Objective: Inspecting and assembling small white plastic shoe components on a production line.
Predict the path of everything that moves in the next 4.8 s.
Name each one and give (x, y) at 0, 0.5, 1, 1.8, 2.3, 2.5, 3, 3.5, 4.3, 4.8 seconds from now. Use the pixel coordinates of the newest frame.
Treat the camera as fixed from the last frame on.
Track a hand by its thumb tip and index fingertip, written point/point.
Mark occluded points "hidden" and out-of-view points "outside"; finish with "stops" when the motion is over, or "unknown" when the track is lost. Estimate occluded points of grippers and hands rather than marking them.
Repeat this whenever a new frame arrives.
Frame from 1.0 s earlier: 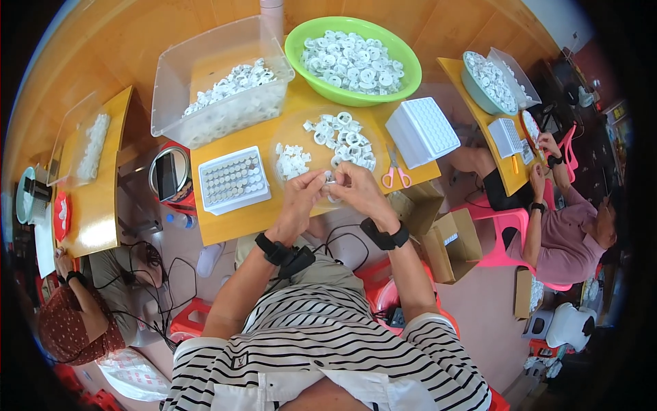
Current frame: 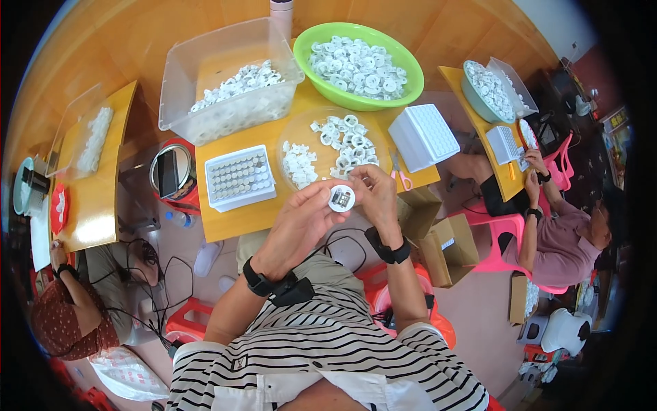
round white plastic component with metal insert: (342, 198) (348, 204) (351, 207) (355, 211) (353, 210) (341, 212) (332, 212) (324, 210) (331, 190) (334, 192)
pink-handled scissors: (398, 173) (398, 173) (398, 173) (398, 173) (398, 173) (398, 173) (397, 170) (397, 176) (383, 210) (368, 205)
right hand: (353, 179)/(354, 174) (370, 183)/(371, 180) (400, 185)/(402, 181) (395, 187)/(397, 186) (394, 188)/(396, 186) (403, 186)/(406, 182) (391, 182)/(405, 172) (395, 186)/(405, 177) (406, 207)/(401, 205) (389, 203)/(385, 200)

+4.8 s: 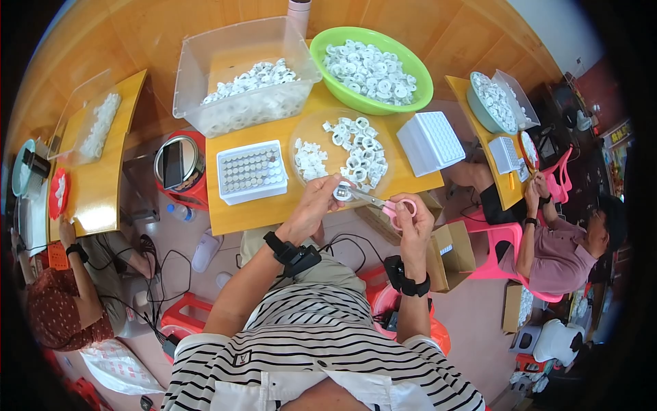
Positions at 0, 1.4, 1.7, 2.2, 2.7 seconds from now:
pink-handled scissors: (380, 203) (373, 204) (367, 208) (379, 202) (369, 209)
right hand: (398, 203)/(393, 201) (392, 205)/(387, 203) (379, 211)/(376, 206) (396, 200)/(388, 198) (374, 215)/(376, 208)

